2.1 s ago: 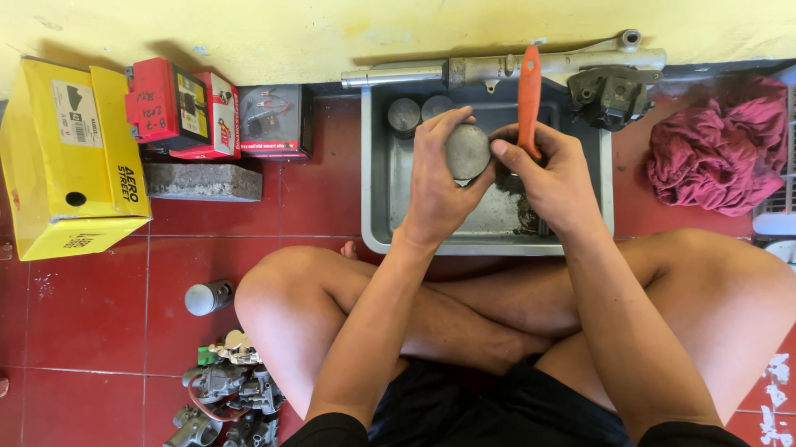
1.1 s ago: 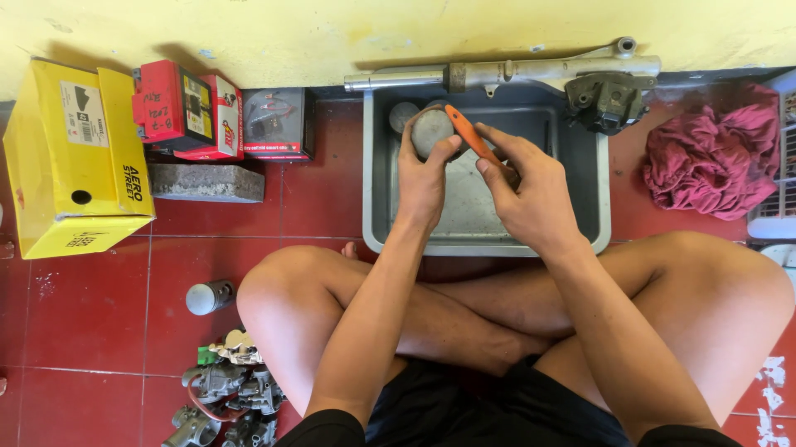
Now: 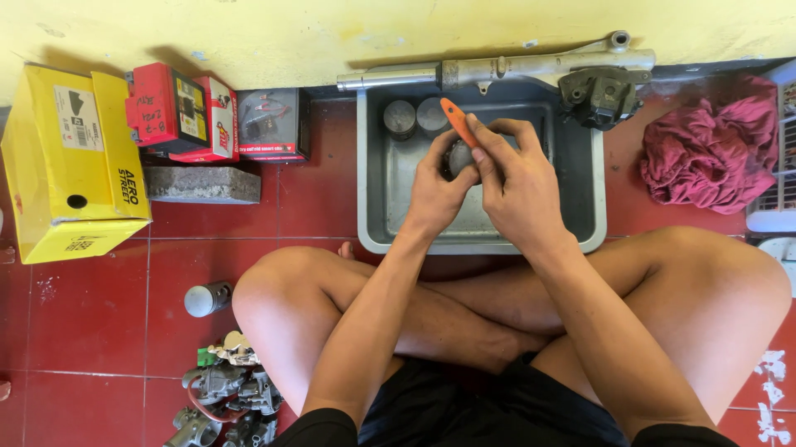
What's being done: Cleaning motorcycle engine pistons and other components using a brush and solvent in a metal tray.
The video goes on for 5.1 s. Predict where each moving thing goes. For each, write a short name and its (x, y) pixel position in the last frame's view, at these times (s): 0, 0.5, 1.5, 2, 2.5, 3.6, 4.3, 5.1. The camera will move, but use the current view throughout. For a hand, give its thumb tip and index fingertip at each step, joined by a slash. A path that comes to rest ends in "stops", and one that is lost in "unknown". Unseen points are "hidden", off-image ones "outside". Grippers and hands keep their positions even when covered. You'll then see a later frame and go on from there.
gray metal piston: (460, 159) (441, 135) (439, 138) (441, 136) (486, 139) (452, 145) (440, 142) (448, 160)
orange-handled paintbrush: (468, 134) (481, 138) (471, 139) (492, 133) (523, 127) (596, 107) (558, 138) (477, 166)
left hand: (482, 167)/(470, 127) (451, 136)/(434, 109) (460, 144)/(435, 104) (462, 147)/(421, 94) (497, 175)/(468, 103) (480, 158)/(452, 116) (476, 156)/(446, 131) (465, 156)/(433, 162)
right hand: (483, 146)/(469, 118) (490, 149)/(480, 120) (488, 152)/(475, 121) (485, 146)/(493, 115) (484, 150)/(506, 115) (599, 99)/(565, 102) (540, 118)/(527, 126) (446, 163)/(455, 187)

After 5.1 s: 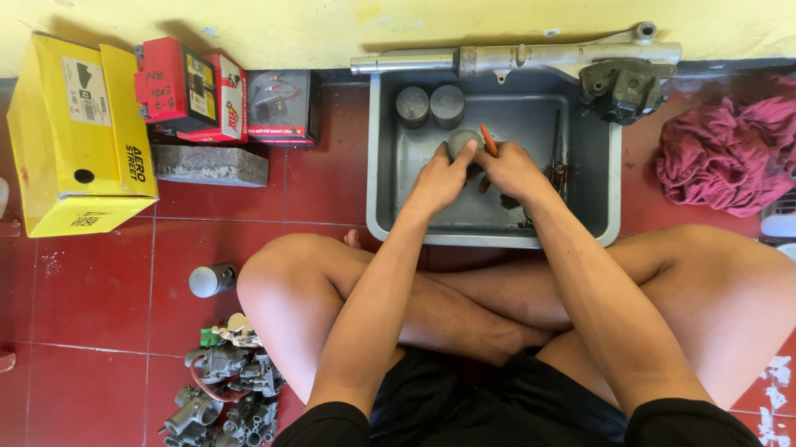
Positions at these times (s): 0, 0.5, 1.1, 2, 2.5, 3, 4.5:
gray metal piston: (464, 147) (477, 138) (487, 102) stops
gray metal piston: (211, 279) (211, 279) (211, 279) (211, 279) (211, 279) (211, 279) (162, 263)
orange-handled paintbrush: (494, 154) (499, 145) (514, 145) (512, 145) (510, 141) (379, 211) (251, 248)
left hand: (484, 142)/(448, 148) (491, 154)/(463, 133) (483, 157)/(453, 130) (479, 151)/(441, 126) (477, 148)/(441, 127) (331, 195)/(329, 158) (110, 277)/(153, 244)
right hand: (463, 149)/(469, 175) (482, 153)/(500, 128) (496, 148)/(504, 111) (492, 150)/(503, 111) (493, 148)/(503, 109) (352, 204)/(341, 206) (247, 244)/(255, 225)

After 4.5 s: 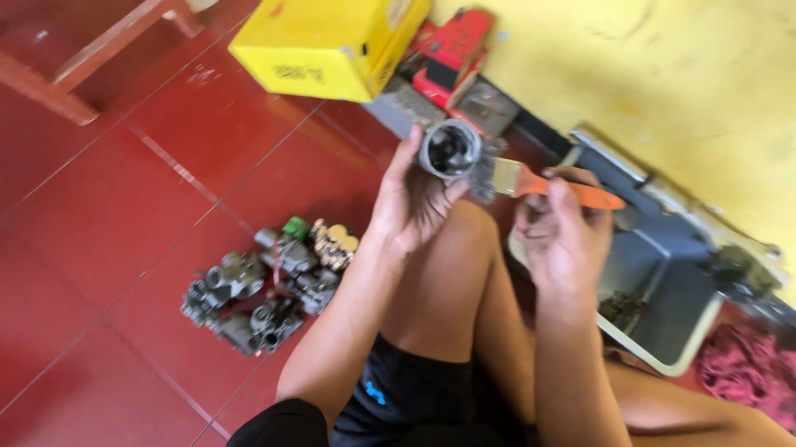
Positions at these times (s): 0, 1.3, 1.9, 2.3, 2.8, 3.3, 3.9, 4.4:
gray metal piston: (450, 149) (624, 252) (612, 222) (618, 247) (613, 246) (612, 250) (599, 224) (604, 216)
orange-handled paintbrush: (541, 186) (646, 287) (712, 303) (668, 289) (667, 292) (669, 295) (745, 299) (735, 296)
left hand: (415, 129)/(451, 132) (610, 219)/(638, 234) (599, 195)/(617, 198) (620, 217)/(626, 224) (617, 214)/(625, 226) (615, 218)/(625, 229) (600, 198)/(604, 206) (598, 189)/(604, 199)
right hand: (556, 181)/(555, 174) (648, 284)/(654, 285) (726, 311)/(730, 311) (664, 294)/(673, 290) (661, 295)/(670, 291) (663, 295)/(675, 292) (766, 290)/(752, 298) (634, 292)/(631, 298)

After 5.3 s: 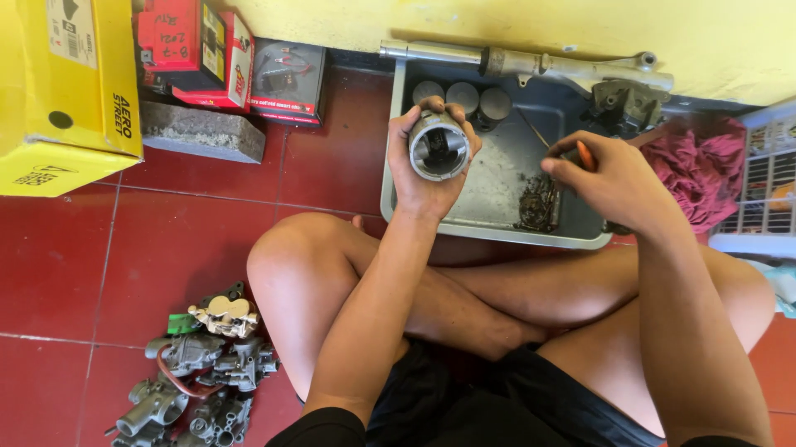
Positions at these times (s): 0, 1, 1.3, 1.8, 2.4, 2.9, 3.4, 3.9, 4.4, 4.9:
gray metal piston: (438, 147) (441, 142) (442, 142) (450, 157) (472, 169) (484, 168) (480, 166) (469, 170) (464, 169) (461, 168)
orange-handled paintbrush: (590, 166) (598, 191) (658, 229) (605, 236) (575, 222) (565, 224) (568, 220) (571, 223) (567, 222) (566, 219)
dark-handled screwdriver: (557, 154) (559, 173) (631, 199) (551, 248) (539, 241) (541, 240) stops
left hand: (416, 110)/(436, 112) (419, 109)/(435, 112) (420, 113)/(432, 112) (433, 124)/(448, 123) (458, 136)/(475, 138) (471, 135)/(488, 142) (469, 133)/(486, 140) (454, 138)/(471, 141) (449, 136)/(469, 140) (446, 135)/(466, 138)
right hand: (549, 163)/(552, 166) (554, 179)/(565, 165) (671, 217)/(681, 205) (543, 290)/(557, 270) (516, 225)/(512, 215) (513, 223)/(518, 219) (515, 214)/(518, 214) (517, 224)/(514, 230) (515, 222)/(509, 223) (514, 226)/(509, 222)

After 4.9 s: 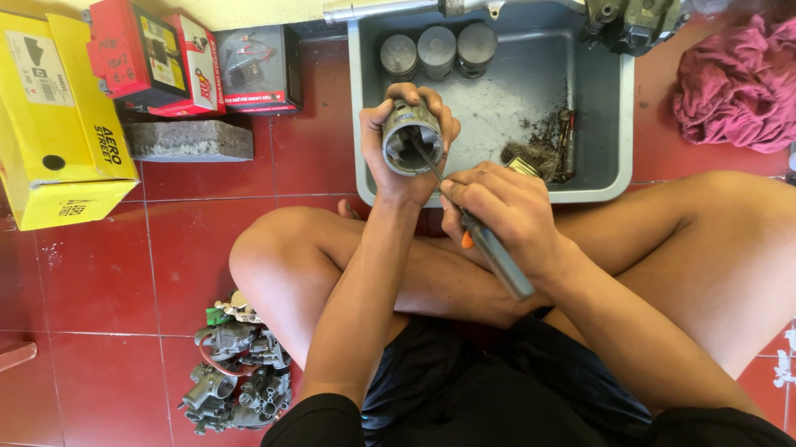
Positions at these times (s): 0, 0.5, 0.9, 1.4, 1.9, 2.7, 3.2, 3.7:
gray metal piston: (412, 139) (412, 139) (409, 138) (407, 137) (405, 137) (407, 135) (409, 122) (414, 120)
dark-handled screwdriver: (468, 220) (461, 227) (463, 222) (457, 222) (453, 222) (456, 218) (460, 212) (478, 192)
left hand: (387, 106)/(410, 105) (386, 105)/(411, 105) (384, 107)/(407, 106) (382, 107)/(406, 104) (379, 108)/(404, 105) (375, 107)/(398, 98) (364, 89)/(410, 87) (374, 89)/(411, 87)
right hand: (441, 209)/(448, 201) (449, 243)/(443, 208) (451, 234)/(447, 203) (447, 238)/(442, 202) (431, 229)/(436, 203) (425, 196)/(443, 204) (446, 182)/(446, 179) (456, 175)/(456, 175)

